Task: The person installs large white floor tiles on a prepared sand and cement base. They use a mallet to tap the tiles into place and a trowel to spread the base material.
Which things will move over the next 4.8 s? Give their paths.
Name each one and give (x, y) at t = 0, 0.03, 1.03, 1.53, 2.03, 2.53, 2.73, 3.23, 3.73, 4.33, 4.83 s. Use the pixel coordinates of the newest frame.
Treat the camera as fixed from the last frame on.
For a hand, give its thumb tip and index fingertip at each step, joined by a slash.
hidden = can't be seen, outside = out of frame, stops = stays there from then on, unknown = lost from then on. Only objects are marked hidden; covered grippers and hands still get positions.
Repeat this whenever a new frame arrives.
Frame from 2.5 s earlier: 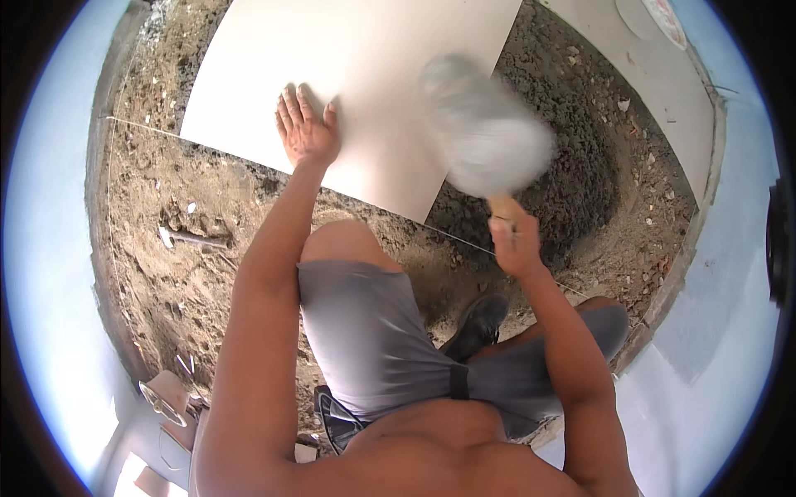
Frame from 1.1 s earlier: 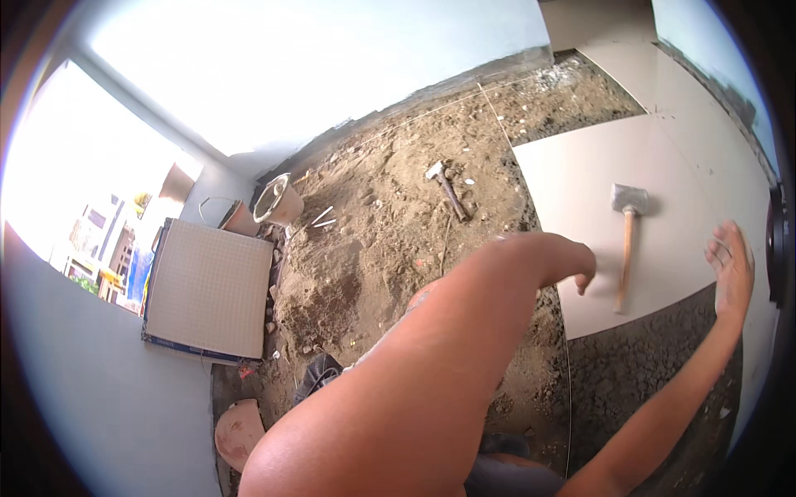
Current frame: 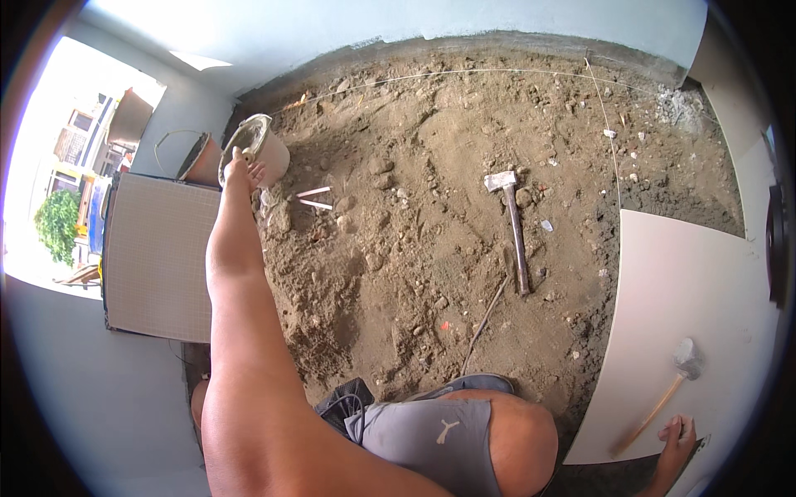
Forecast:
square-tipped trowel: (247, 145) (247, 146) (376, 101) (667, 411) outside (677, 469) (677, 444) (444, 183) hidden hidden hidden
left hand: (236, 147)/(248, 156) (236, 149)/(248, 156) (355, 165)/(365, 145) (589, 420)/(603, 411) (599, 390)/(650, 361) (597, 384)/(646, 356) (623, 400)/(657, 365) (466, 213)/(463, 212) (202, 104)/(235, 105) (586, 140)/(579, 128) (652, 323)/(670, 283)
right hand: (680, 419)/(674, 423) (679, 415)/(673, 419) (599, 395)/(599, 395) (630, 422)/(635, 411) outside (684, 464)/(686, 463) (671, 453)/(674, 448) (596, 373)/(601, 353) (635, 480)/(639, 472) outside (334, 475)/(328, 471)

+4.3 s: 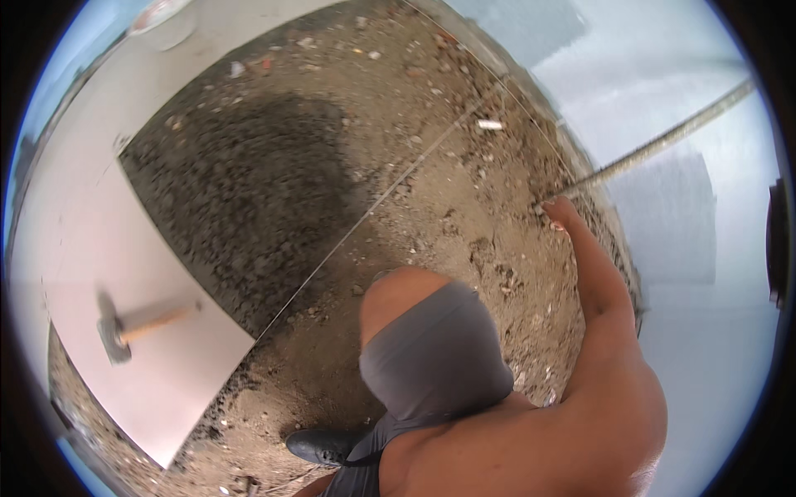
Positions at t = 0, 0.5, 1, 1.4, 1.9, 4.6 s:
left hand: outside (148, 393)/(127, 386) (157, 355)/(136, 346) (207, 292)/(192, 264) (311, 289)/(321, 239) (212, 398)/(184, 397)
right hand: (541, 205)/(549, 211) (520, 328)/(524, 332) (440, 387)/(436, 399) (383, 463)/(372, 475) outside outside

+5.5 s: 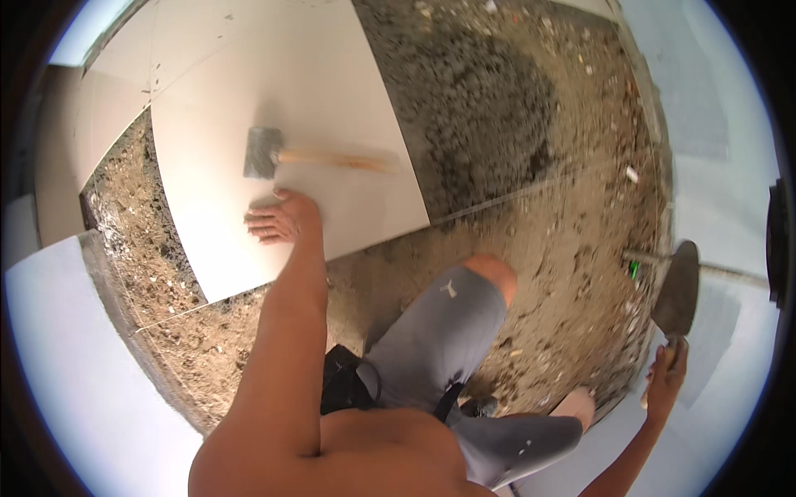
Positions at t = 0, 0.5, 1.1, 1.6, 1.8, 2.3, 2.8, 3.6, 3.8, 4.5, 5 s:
pointed trowel with rounded blade: (673, 317) (439, 35) (395, 16) (418, 104) (426, 127) (424, 170) (438, 155) (457, 110) (471, 125) (432, 202) (450, 161)
left hand: (275, 189)/(248, 211) (276, 193)/(248, 218) (281, 189)/(252, 214) (276, 187)/(245, 215) (295, 180)/(245, 212) (311, 195)/(244, 205) (309, 205)/(243, 204) (316, 203)/(248, 198) (312, 204)/(244, 199) (314, 202)/(245, 197) (307, 202)/(240, 198)
right hand: (662, 347)/(670, 336) (452, 45)/(466, 41) (409, 23)/(420, 14) (448, 123)/(454, 114) (463, 147)/(461, 136) (441, 178)/(448, 176) (465, 160)/(475, 158) (478, 121)/(490, 117) (487, 143)/(496, 151) (456, 217)/(468, 212) (466, 177)/(478, 187)

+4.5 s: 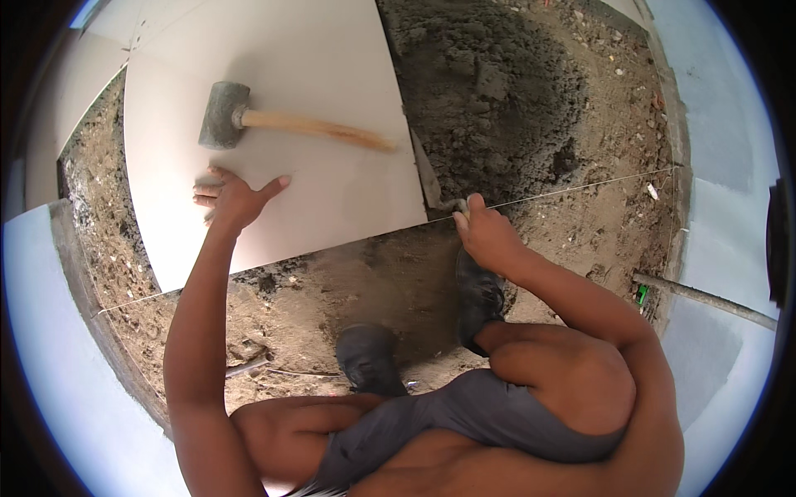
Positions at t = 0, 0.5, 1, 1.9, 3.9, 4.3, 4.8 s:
rubber mallet with wooden handle: (274, 122) (274, 122) (274, 122) (274, 122) (334, 85) (186, 74) (121, 145)
pointed trowel with rounded blade: (435, 196) (463, 144) (437, 215) (477, 160) (476, 150) stops
left hand: (289, 183)/(212, 171) (281, 182)/(206, 171) (279, 182)/(208, 169) (286, 185)/(218, 167) (330, 197)/(257, 165) (343, 165)/(284, 167) (307, 167)/(255, 172)
right hand: (463, 218)/(479, 213) (484, 168)/(497, 182) (466, 237)/(480, 234) (503, 173)/(517, 176) (429, 153)/(438, 161) (298, 160)/(299, 157) (215, 184)/(236, 185)

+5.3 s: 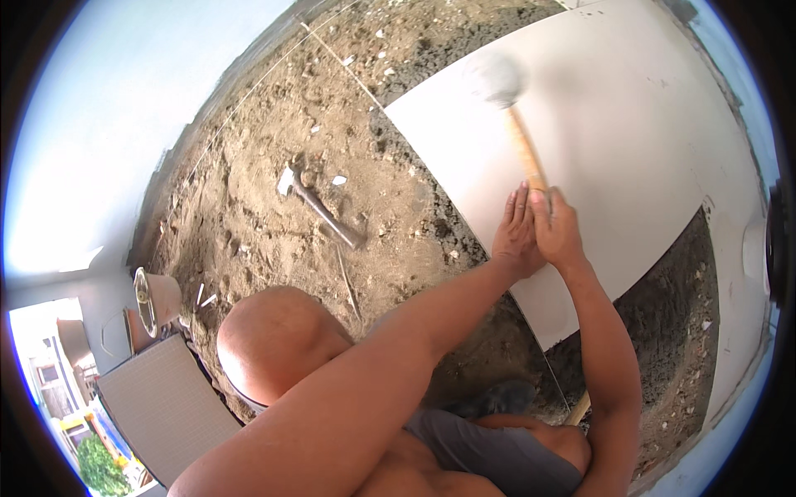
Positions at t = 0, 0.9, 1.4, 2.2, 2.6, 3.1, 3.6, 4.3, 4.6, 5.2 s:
rubber mallet with wooden handle: (512, 118) (669, 336) (594, 308) (588, 314) (595, 301) (584, 298) (623, 284) (694, 253) (714, 224) (626, 252)
right hand: (537, 191)/(542, 199) (603, 362)/(589, 363) (568, 370)/(562, 378) (565, 374)/(553, 383) (567, 371)/(556, 378) (558, 358)/(543, 372) (590, 339)/(574, 346) (643, 294)/(619, 301) (669, 291)/(639, 296) (622, 309)/(601, 323)

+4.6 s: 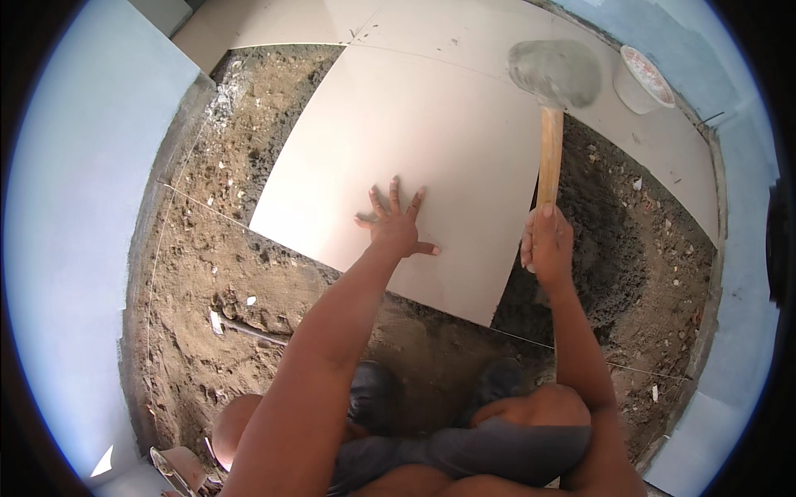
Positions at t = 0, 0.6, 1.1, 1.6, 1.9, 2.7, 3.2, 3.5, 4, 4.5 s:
rubber mallet with wooden handle: (552, 114) (494, 203) (429, 90) (353, 176) (432, 82) (438, 149) (421, 177) stops
pointed trowel with rounded blade: (550, 297) (550, 297) (550, 297) (550, 297) (550, 297) (552, 295) (553, 294) (569, 282) (380, 142) (265, 177)
left hand: (438, 255)/(422, 190) (431, 220)/(416, 190) (425, 218)/(401, 195) (423, 220)/(401, 197) (408, 216)/(390, 191) (377, 220)/(360, 188) (376, 264)/(352, 224) (380, 249)/(351, 212) (378, 207)/(349, 183) (379, 207)/(350, 184)
right hand: (549, 202)/(530, 227) (528, 247)/(523, 271) (446, 190)/(443, 202) (395, 201)/(412, 207) (472, 198)/(472, 227) (471, 211)/(484, 213) (556, 328)/(573, 321) (584, 323)/(600, 314) (411, 166)/(412, 145) (280, 168)/(277, 157)

